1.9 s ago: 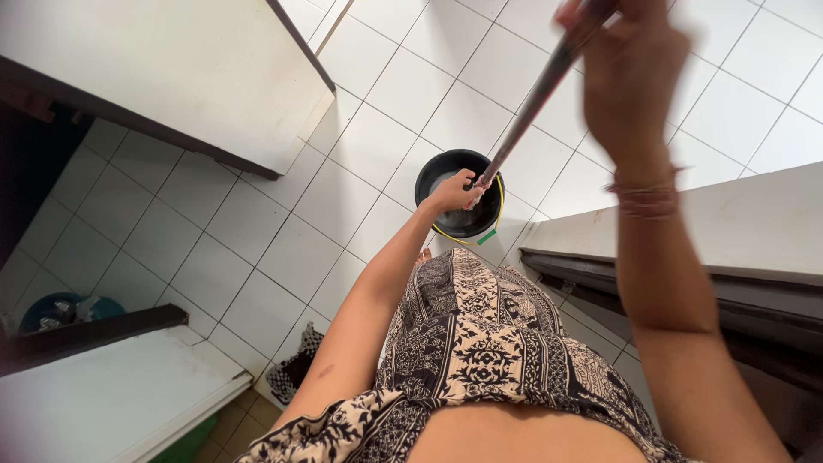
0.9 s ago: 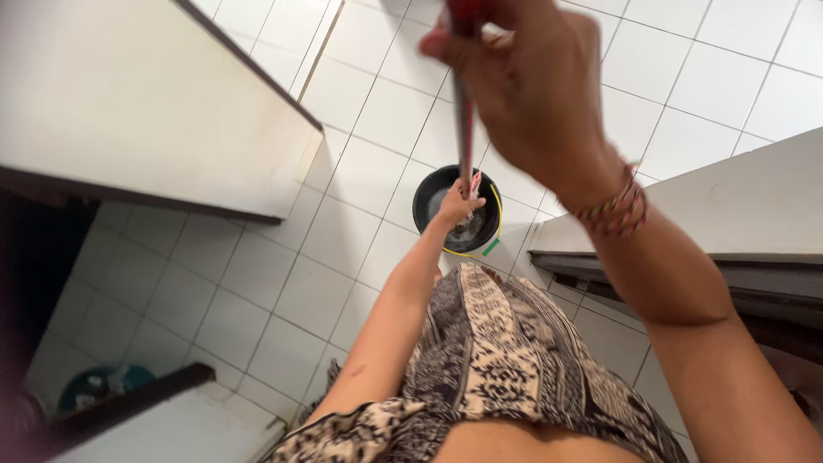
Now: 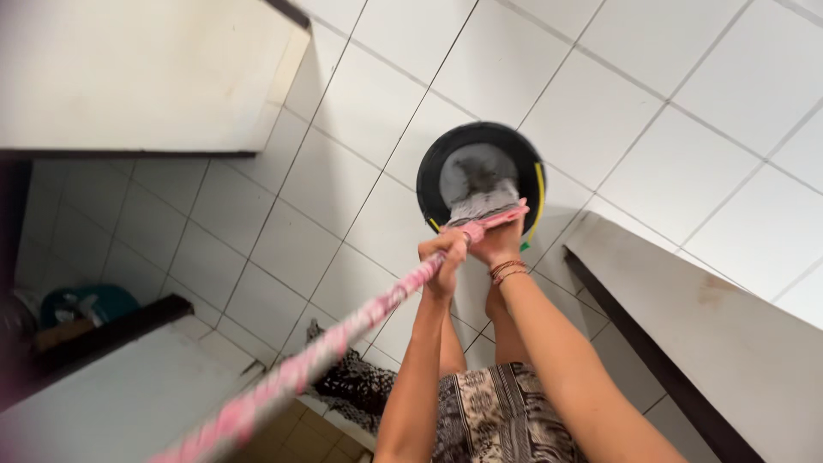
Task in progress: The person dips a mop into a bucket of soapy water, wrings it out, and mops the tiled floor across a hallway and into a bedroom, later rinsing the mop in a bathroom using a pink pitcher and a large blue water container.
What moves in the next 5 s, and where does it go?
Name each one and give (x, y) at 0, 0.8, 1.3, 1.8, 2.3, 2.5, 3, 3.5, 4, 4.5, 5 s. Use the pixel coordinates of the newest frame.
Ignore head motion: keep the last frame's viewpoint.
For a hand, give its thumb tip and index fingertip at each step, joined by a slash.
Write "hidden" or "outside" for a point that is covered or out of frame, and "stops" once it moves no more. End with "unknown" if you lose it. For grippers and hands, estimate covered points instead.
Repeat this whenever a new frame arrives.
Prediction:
pink-handled string mop: (414, 279) (407, 287) (411, 305) (395, 319) (387, 321) (386, 323) (386, 323) (374, 329) (358, 285) (191, 267) (298, 283)
left hand: (460, 248)/(459, 259) (446, 263)/(439, 263) (450, 280)/(435, 277) (427, 289)/(419, 289) (413, 289)/(406, 290) (408, 296)/(401, 294) (402, 292)/(389, 286) (393, 301)/(380, 296) (366, 259)/(376, 264) (206, 238)/(222, 263) (323, 255)/(300, 232)
right hand: (529, 196)/(482, 178) (499, 184)/(476, 191) (488, 193)/(483, 197) (494, 177)/(474, 184) (496, 193)/(496, 195) (496, 174)/(485, 177) (490, 183)/(492, 184) (496, 165)/(496, 155) (521, 172)/(523, 179) (344, 177)/(346, 171) (320, 334)/(301, 321)

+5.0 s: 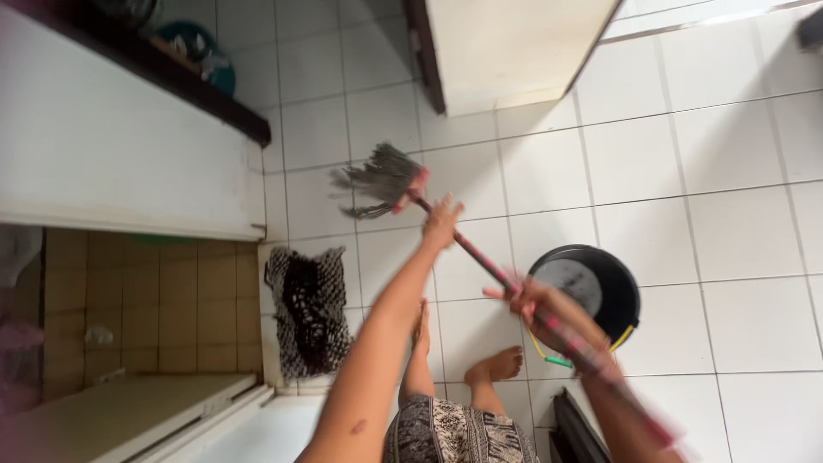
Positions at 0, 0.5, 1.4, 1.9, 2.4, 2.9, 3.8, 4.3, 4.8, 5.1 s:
pink-handled string mop: (460, 239) (416, 249) (429, 283) (304, 183) (400, 244) (305, 202) (494, 243) (551, 207) (657, 204) (715, 263)
left hand: (453, 233)/(461, 205) (400, 270)/(404, 269) (475, 329)/(465, 323) (328, 215)/(329, 204) (449, 286)/(435, 287) (345, 227)/(332, 223) (483, 278)/(497, 254) (548, 257)/(542, 247) (662, 231)/(647, 230) (740, 317)/(718, 310)
right hand: (521, 297)/(500, 274) (433, 304)/(423, 302) (484, 377)/(488, 369) (322, 239)/(328, 234) (452, 303)/(466, 291) (340, 266)/(342, 256) (476, 323)/(474, 308) (537, 278)/(534, 279) (703, 261)/(684, 258) outside

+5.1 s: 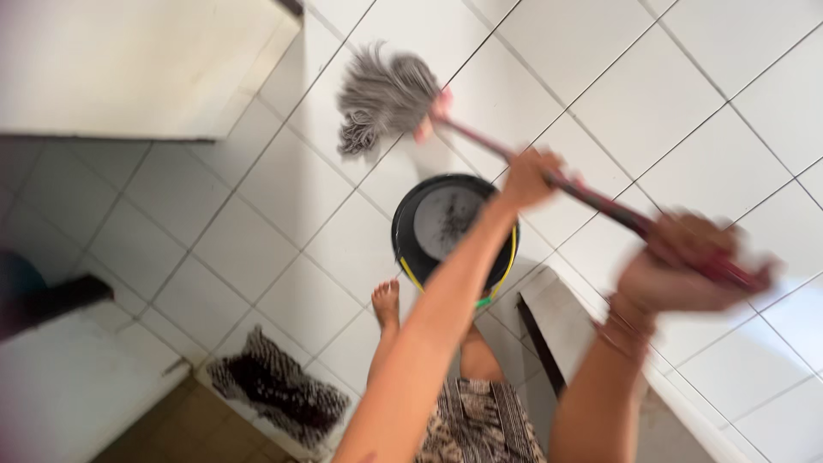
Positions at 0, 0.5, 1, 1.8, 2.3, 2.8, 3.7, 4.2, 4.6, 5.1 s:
pink-handled string mop: (504, 153) (631, 224) (593, 94) (653, 279) (410, 142) (316, 193) (242, 324) outside outside outside
black bucket with yellow handle: (450, 231) (450, 231) (450, 231) (450, 231) (450, 231) (450, 231) (409, 266) (224, 434) outside outside
left hand: (576, 175)/(555, 179) (661, 284)/(646, 282) (611, 130)/(593, 127) (623, 286)/(616, 281) (447, 163)/(428, 172) (335, 191)/(339, 206) (248, 329)/(262, 342) outside outside outside
right hand: (783, 273)/(700, 266) outside/(801, 432) (740, 225)/(701, 241) outside/(809, 422) (506, 251)/(509, 278) (509, 250)/(509, 231) (390, 277)/(397, 278) outside outside outside

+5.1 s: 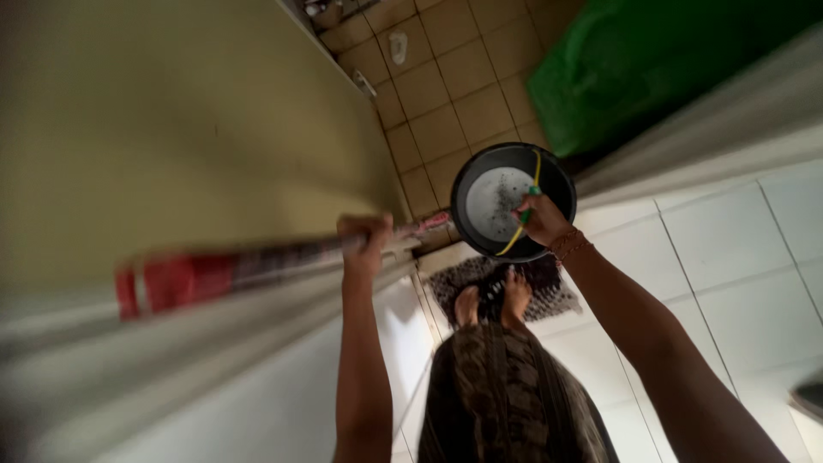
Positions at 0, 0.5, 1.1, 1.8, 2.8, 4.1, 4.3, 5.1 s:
pink-handled string mop: (337, 243) (372, 219) (555, 280) outside outside outside outside outside
black bucket with yellow handle: (512, 202) (508, 183) stops
left hand: (388, 224)/(381, 247) (383, 205)/(370, 229) (565, 286)/(555, 279) outside outside outside outside outside
right hand: (521, 210)/(533, 206) (509, 177)/(513, 172) (590, 336)/(583, 305) outside outside outside outside outside

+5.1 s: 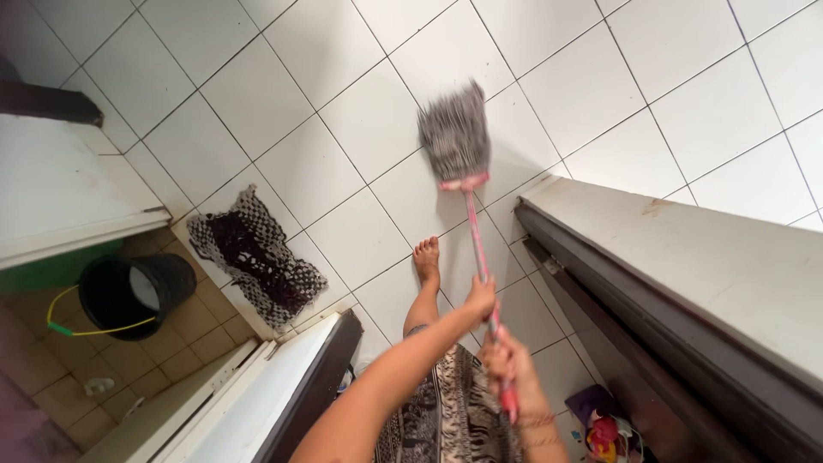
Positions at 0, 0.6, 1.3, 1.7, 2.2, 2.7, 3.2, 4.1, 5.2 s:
pink-handled string mop: (478, 244) (497, 113) (547, 144) (456, 205) (432, 75) (416, 264) (389, 330) (501, 400) (591, 454)
left hand: (492, 272)/(478, 270) (506, 140)/(503, 143) (547, 171)/(537, 186) (467, 251)/(466, 269) (442, 97)/(444, 110) (450, 280)/(462, 293) (439, 336)/(427, 337) (548, 432)/(518, 412) outside
right hand: (500, 325)/(490, 322) (497, 191)/(499, 204) (539, 197)/(533, 207) (472, 273)/(467, 286) (445, 135)/(442, 140) (485, 356)/(480, 336) (449, 431)/(444, 398) outside outside

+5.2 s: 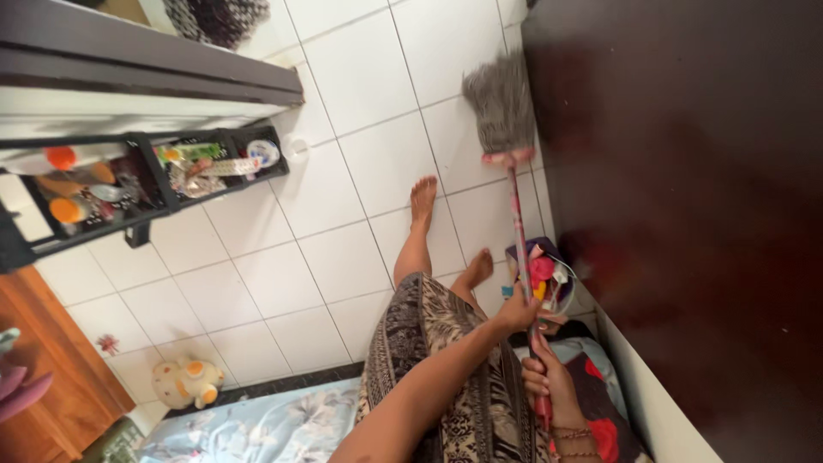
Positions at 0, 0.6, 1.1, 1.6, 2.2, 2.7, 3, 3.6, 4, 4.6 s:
pink-handled string mop: (519, 238) (463, 86) (435, 231) (340, 165) (379, 173) (470, 287) (468, 184) (523, 316) (467, 314) (329, 263)
left hand: (539, 293)/(524, 274) (476, 139)/(456, 134) (471, 270)/(447, 253) (371, 202)/(360, 189) (427, 203)/(401, 181) (496, 323)/(476, 293) (485, 199)/(476, 191) (540, 329)/(532, 324) (487, 327)/(486, 329) (358, 269)/(362, 271)
right hand: (539, 340)/(533, 326) (472, 159)/(471, 156) (476, 319)/(477, 299) (361, 252)/(362, 237) (414, 272)/(405, 271) (494, 394)/(492, 391) (474, 261)/(476, 281) (536, 405)/(534, 420) (498, 398)/(491, 380) (357, 338)/(355, 321)

